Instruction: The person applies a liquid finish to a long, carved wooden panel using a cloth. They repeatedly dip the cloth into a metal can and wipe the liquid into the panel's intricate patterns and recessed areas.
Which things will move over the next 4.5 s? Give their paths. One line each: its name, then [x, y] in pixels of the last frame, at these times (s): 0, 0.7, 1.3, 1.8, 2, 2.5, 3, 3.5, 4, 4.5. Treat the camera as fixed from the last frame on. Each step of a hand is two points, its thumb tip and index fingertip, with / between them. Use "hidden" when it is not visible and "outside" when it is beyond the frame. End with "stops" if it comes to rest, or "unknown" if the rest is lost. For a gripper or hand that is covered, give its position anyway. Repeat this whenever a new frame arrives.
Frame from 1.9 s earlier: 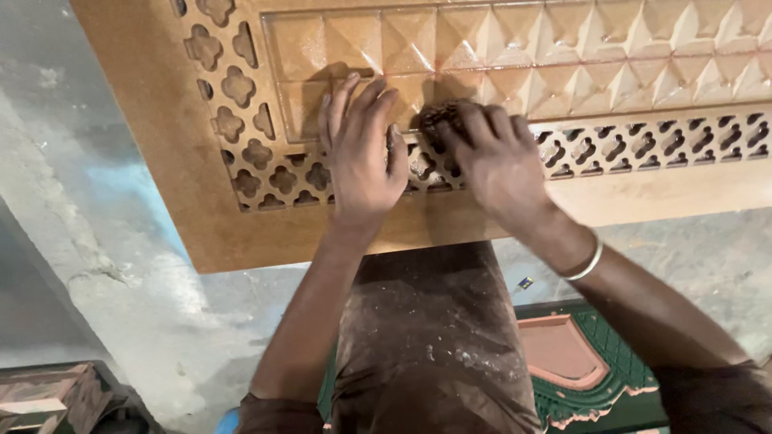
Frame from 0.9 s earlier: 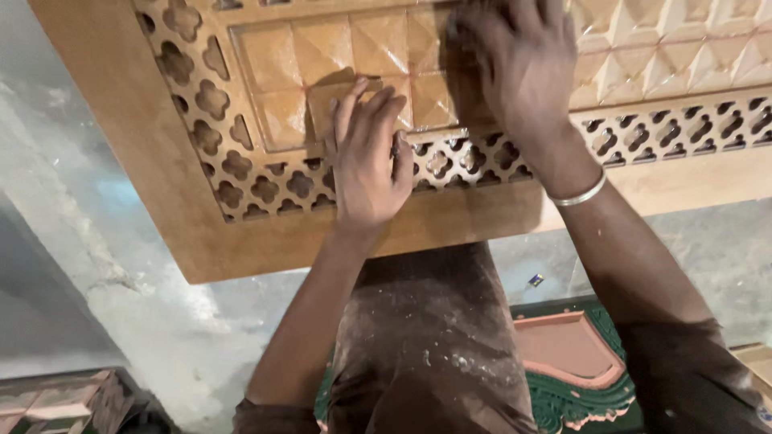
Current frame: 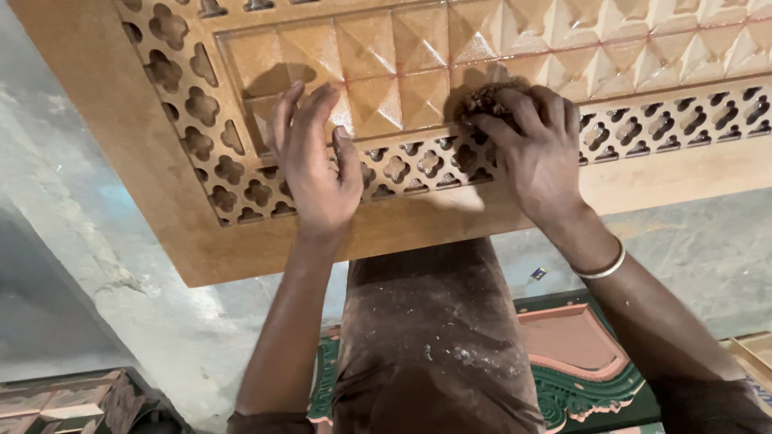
brown striped wadded cloth: [487, 106] [474, 106] [513, 97] [512, 51] [517, 60] [561, 51] [564, 12] [606, 3] outside [619, 53]
left hand: [337, 131]/[332, 94] [350, 114]/[348, 78] [457, 129]/[462, 90] [467, 154]/[469, 118] [470, 156]/[474, 123] [499, 154]/[501, 120] [521, 140]/[528, 107] [528, 121]/[538, 81] [535, 111]/[546, 74] [550, 116]/[558, 82]
right hand: [466, 141]/[470, 109] [485, 137]/[476, 102] [519, 105]/[504, 70] [530, 54]/[516, 31] [526, 64]/[506, 46] [564, 47]/[557, 24] [575, 39]/outside [624, 25]/outside [625, 13]/outside [614, 52]/[612, 30]

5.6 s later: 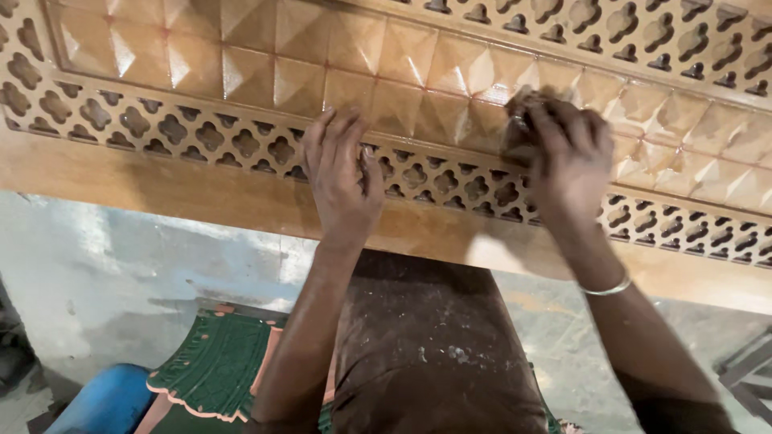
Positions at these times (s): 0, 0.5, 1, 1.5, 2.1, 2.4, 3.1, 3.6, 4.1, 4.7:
brown striped wadded cloth: [531, 118] [506, 138] outside outside outside outside [486, 105] [482, 123] [486, 110] [519, 140]
left hand: [365, 151]/[364, 122] [371, 156]/[370, 123] [692, 205]/[748, 172] outside outside [629, 228]/[645, 191] [424, 170]/[421, 140] [434, 167]/[440, 132] [438, 159]/[445, 124] [444, 155]/[450, 126]
right hand: [547, 141]/[531, 107] [518, 187]/[488, 153] outside outside outside outside [510, 125]/[486, 93] [512, 111]/[489, 83] [499, 116]/[489, 86] [532, 142]/[513, 119]

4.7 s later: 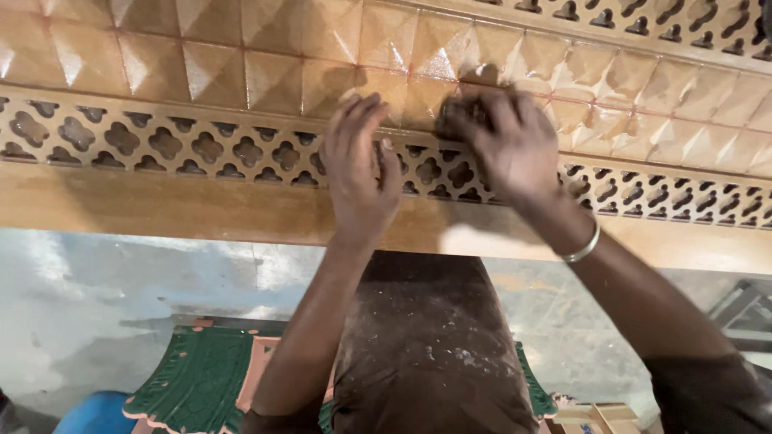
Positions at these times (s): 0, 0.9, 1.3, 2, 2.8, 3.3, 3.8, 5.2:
brown striped wadded cloth: [463, 116] [516, 109] [514, 134] [578, 71] [602, 146] [566, 131] [599, 146] [631, 157]
left hand: [382, 139]/[383, 106] [437, 149]/[443, 116] [465, 154]/[476, 118] [499, 171]/[506, 139] [518, 178]/[526, 145] [506, 165]/[514, 130] [549, 167]/[562, 138] [580, 165]/[604, 134]
right hand: [477, 117]/[454, 94] [521, 118]/[512, 88] [520, 140]/[506, 112] [565, 97]/[573, 60] [601, 157]/[588, 138] [563, 162]/[559, 141] [592, 138]/[598, 119] [625, 172]/[634, 150]

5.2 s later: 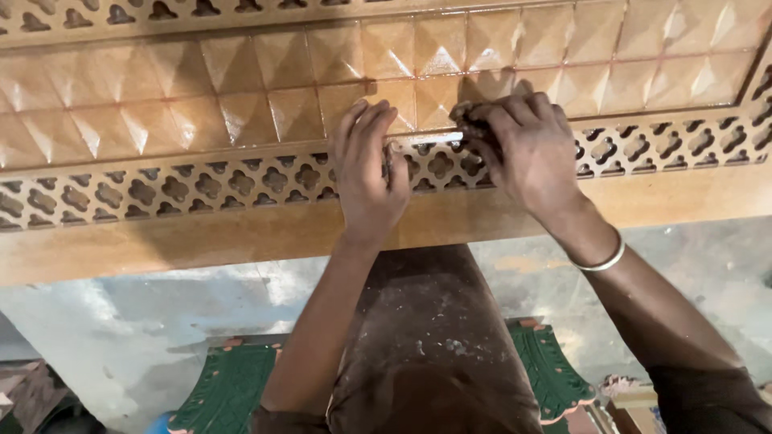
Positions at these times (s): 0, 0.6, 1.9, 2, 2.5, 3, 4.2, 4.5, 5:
brown striped wadded cloth: [478, 123] [517, 109] [564, 90] [567, 108] [604, 109] [642, 63] [610, 51] [601, 73] [701, 83]
left hand: [390, 146]/[390, 111] [415, 127]/[419, 89] [452, 113]/[469, 77] [461, 112]/[477, 77] [515, 125]/[531, 93] [540, 130]/[552, 98] [523, 137]/[532, 106] [520, 130]/[527, 101] [556, 122]/[568, 89]
right hand: [478, 139]/[475, 115] [497, 127]/[506, 105] [567, 110]/[565, 73] [563, 114]/[562, 93] [585, 114]/[591, 88] [633, 45]/[628, 32] [581, 67]/[584, 47] [600, 97]/[584, 73] [685, 116]/[699, 89]

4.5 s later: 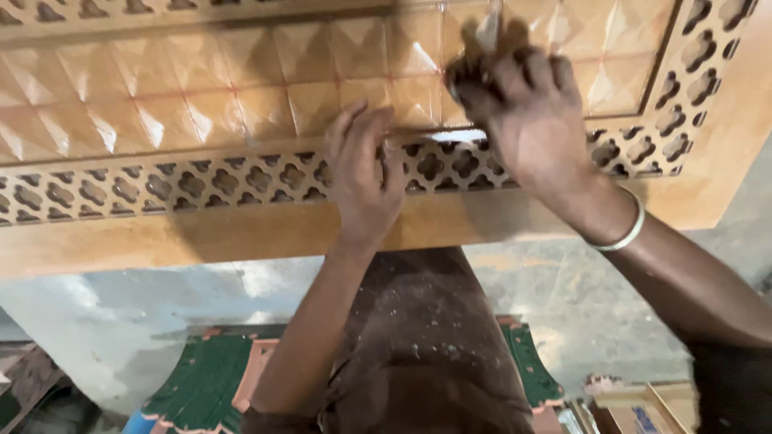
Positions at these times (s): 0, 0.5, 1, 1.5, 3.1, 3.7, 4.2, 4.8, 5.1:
brown striped wadded cloth: [473, 82] [583, 94] [552, 93] [563, 103] [582, 126] [622, 67] [626, 36] [419, 36] [677, 5]
left hand: [386, 142]/[387, 113] [418, 135]/[424, 101] [445, 148]/[456, 116] [445, 156]/[456, 125] [459, 130]/[472, 97] [486, 136]/[500, 106] [491, 145]/[507, 109] [406, 130]/[406, 86] [389, 143]/[391, 99]
right hand: [477, 107]/[453, 82] [569, 129]/[581, 101] [561, 74]/[573, 61] [563, 76]/[586, 75] [575, 134]/[563, 118] [609, 85]/[617, 74] [628, 36]/[658, 22] [422, 73]/[413, 32] [665, 56]/[672, 3]

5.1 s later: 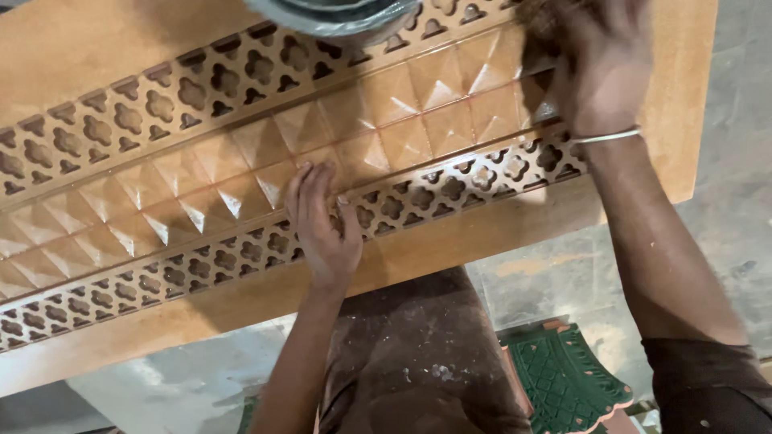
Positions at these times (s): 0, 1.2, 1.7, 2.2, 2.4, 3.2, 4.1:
brown striped wadded cloth: [555, 24] hidden [42, 282] [137, 239] [8, 284] [115, 250] [104, 285]
left hand: [340, 201]/[330, 167] outside outside [24, 349]/[4, 334] outside [93, 374]/[54, 369] [9, 336]/outside
right hand: [564, 66]/[549, 24] outside [90, 309]/[38, 293] [142, 245]/[124, 238] [33, 308]/outside [135, 259]/[113, 245] [117, 281]/[78, 276]

